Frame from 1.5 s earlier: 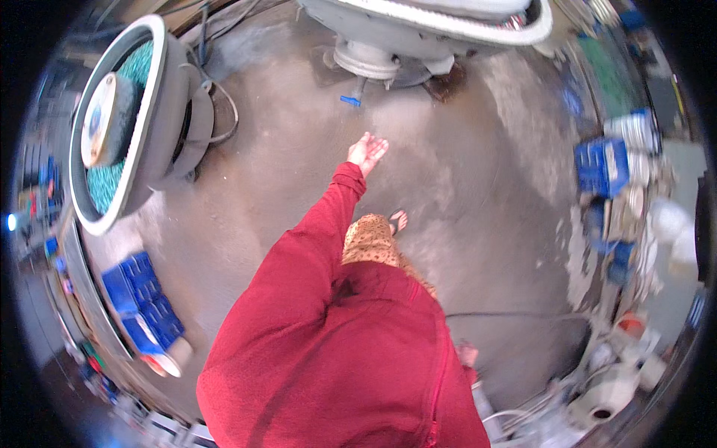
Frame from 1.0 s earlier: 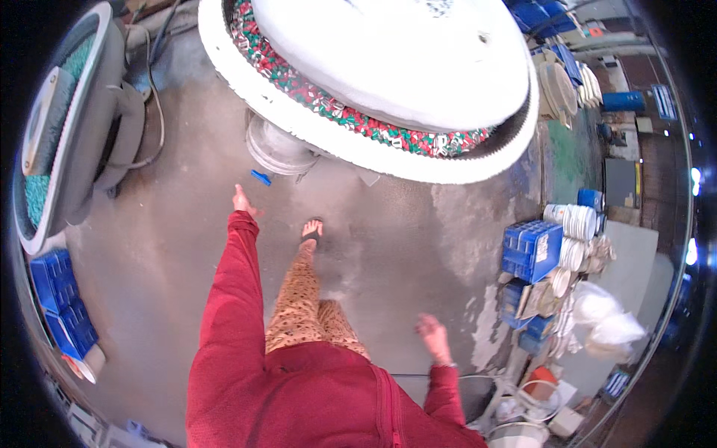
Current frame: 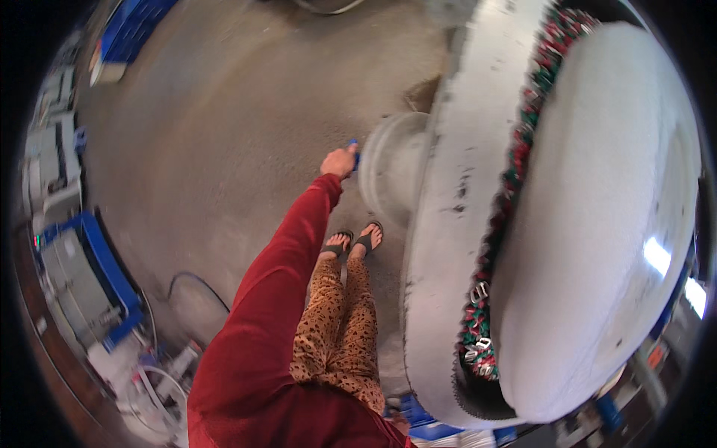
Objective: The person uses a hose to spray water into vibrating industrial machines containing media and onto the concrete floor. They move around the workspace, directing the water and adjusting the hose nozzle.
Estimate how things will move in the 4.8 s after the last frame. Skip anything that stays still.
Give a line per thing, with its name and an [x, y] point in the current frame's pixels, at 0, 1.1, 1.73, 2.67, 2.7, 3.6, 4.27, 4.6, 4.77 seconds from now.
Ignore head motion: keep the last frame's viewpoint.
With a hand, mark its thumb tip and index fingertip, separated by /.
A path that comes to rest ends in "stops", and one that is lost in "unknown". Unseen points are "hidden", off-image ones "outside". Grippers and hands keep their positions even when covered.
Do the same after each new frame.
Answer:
black hose with gray nozzle: [196, 279] [196, 279] [196, 279] [178, 378] [178, 375] [101, 380] [50, 151] [74, 68] [111, 27]
blue drain valve handle: [354, 156] [348, 265] stops
left hand: [356, 147]/[348, 161] [245, 391]/[257, 383] [194, 399]/[200, 402] [183, 396]/[181, 389] [183, 393]/[182, 386] [94, 390]/[95, 389] unknown
right hand: [407, 411]/[396, 407] [421, 343]/[419, 343] [249, 264]/[252, 256] [222, 301]/[226, 302] [228, 306]/[232, 309] [203, 316]/[203, 312] [257, 395]/[260, 392] [249, 394]/[253, 391] [250, 381]/[253, 378]

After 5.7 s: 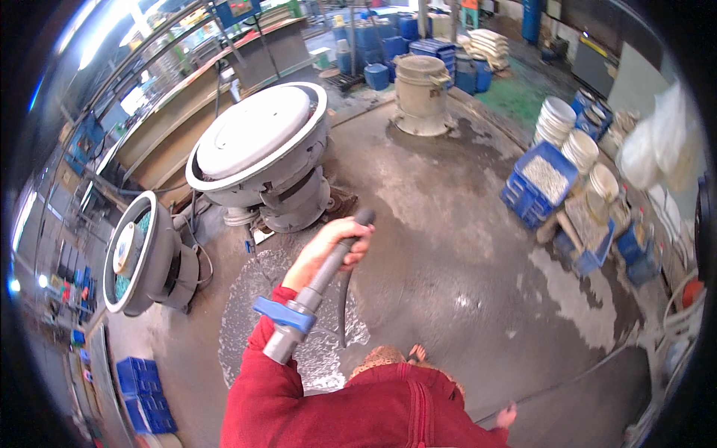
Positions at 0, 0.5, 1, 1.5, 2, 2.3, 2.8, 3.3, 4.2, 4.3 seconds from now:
black hose with gray nozzle: [338, 255] [405, 185] [428, 114] [392, 85] [356, 80] [341, 84] [332, 75] [323, 81] [311, 80] [311, 80]
left hand: [362, 231]/[370, 233] [438, 145]/[441, 155] [424, 68]/[428, 70] [356, 45]/[350, 48] [326, 60]/[325, 60] [312, 70]/[308, 68] [304, 71]/[299, 74] [340, 62]/[331, 69] [323, 56]/[324, 61] [324, 57]/[325, 62]
right hand: [504, 408]/[509, 400] [438, 169]/[434, 168] [446, 104]/[447, 108] [405, 70]/[409, 72] [364, 62]/[369, 64] [351, 64]/[352, 70] [338, 60]/[341, 65] [326, 61]/[330, 63] [287, 73]/[287, 78] [288, 74]/[288, 79]

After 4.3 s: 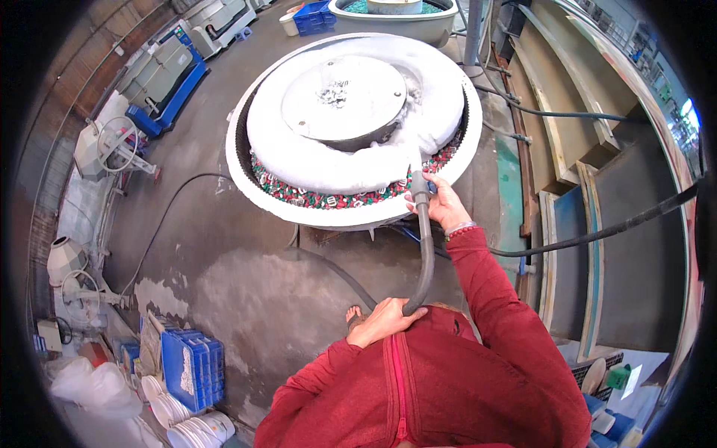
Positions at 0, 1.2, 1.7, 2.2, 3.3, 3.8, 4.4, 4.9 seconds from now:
black hose with gray nozzle: [427, 253] [425, 244] [440, 244] [448, 241] [348, 246] [341, 244] [393, 223] [425, 227]
left hand: [424, 311]/[417, 306] [422, 312]/[412, 314] [431, 311]/[420, 307] [442, 310]/[431, 306] [375, 313]/[359, 316] [353, 309]/[348, 305] [396, 296]/[394, 293] [422, 285]/[412, 287]
right hand: [425, 179]/[419, 179] [430, 172]/[430, 160] [449, 174]/[445, 168] [453, 168]/[447, 155] [319, 181]/[318, 172] [322, 167]/[323, 158] [389, 149]/[387, 136] [427, 158]/[422, 158]

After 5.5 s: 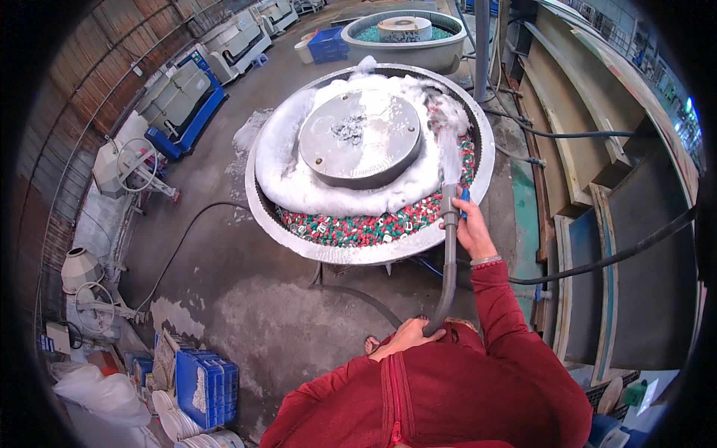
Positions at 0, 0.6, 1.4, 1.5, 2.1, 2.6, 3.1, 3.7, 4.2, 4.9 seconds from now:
black hose with gray nozzle: [449, 269] [481, 268] [435, 239] [428, 241] [372, 269] [306, 275] [296, 262] [306, 250] [321, 246] [357, 233]
left hand: [444, 332]/[435, 330] [470, 325]/[466, 316] [453, 307]/[441, 312] [445, 305]/[434, 309] [376, 329]/[372, 327] [336, 329]/[336, 327] [319, 315]/[320, 313] [334, 303]/[334, 305] [357, 292]/[354, 299] [387, 289]/[380, 297]
right hand: [456, 199]/[452, 194] [489, 200]/[484, 193] [414, 170]/[406, 157] [404, 173]/[399, 165] [363, 205]/[362, 202] [273, 220]/[275, 211] [266, 206]/[269, 199] [274, 197]/[277, 190] [282, 193]/[284, 189] [328, 174]/[326, 169]

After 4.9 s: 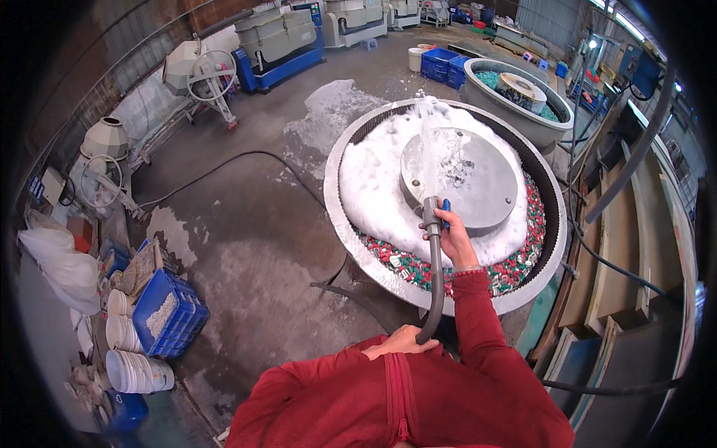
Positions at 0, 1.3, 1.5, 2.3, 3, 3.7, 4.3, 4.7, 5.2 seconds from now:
black hose with gray nozzle: [437, 280] [461, 301] [426, 299] [317, 311] [320, 307] [325, 312] [343, 364] [379, 361] [415, 362]
left hand: [436, 342]/[421, 345] [443, 345]/[433, 344] [410, 345]/[406, 341] [310, 365]/[313, 360] [313, 362]/[313, 356] [316, 367]/[309, 362] [315, 408]/[317, 404] [351, 401]/[349, 394] [387, 405]/[379, 398]
right hand: [439, 211]/[434, 203] [474, 234]/[467, 232] [434, 237]/[428, 237] [325, 239]/[333, 229] [323, 235]/[327, 232] [332, 245]/[338, 234] [377, 299]/[385, 289] [422, 302]/[421, 297] [458, 308]/[458, 300]

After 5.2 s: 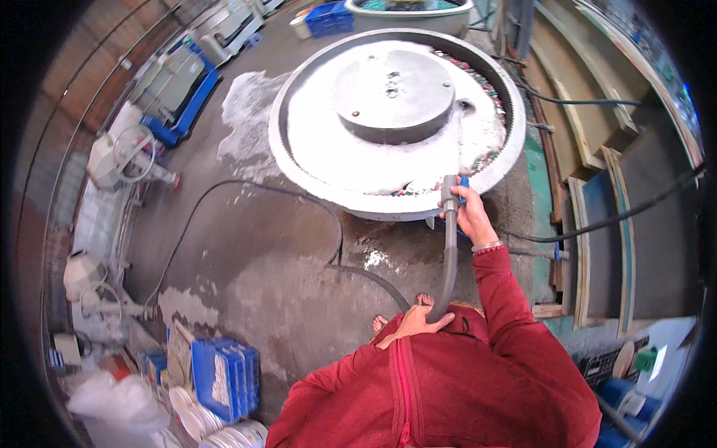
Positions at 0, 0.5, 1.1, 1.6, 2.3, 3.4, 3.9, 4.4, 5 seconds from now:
black hose with gray nozzle: [450, 260] [393, 256] [397, 242] [338, 231] [297, 225] [303, 236] [302, 247] [322, 251] [419, 263]
left hand: [451, 316]/[440, 316] [436, 296]/[434, 310] [425, 288]/[421, 298] [362, 282]/[361, 291] [314, 279]/[317, 279] [311, 283]/[313, 283] [319, 294]/[319, 300] [358, 299]/[352, 311] [421, 325]/[414, 328]
right hand: [456, 188]/[452, 183] [352, 194]/[351, 190] [368, 182]/[367, 179] [311, 172]/[314, 167] [276, 161]/[284, 148] [292, 174]/[296, 174] [282, 191]/[286, 191] [296, 190]/[302, 185] [424, 193]/[424, 189]

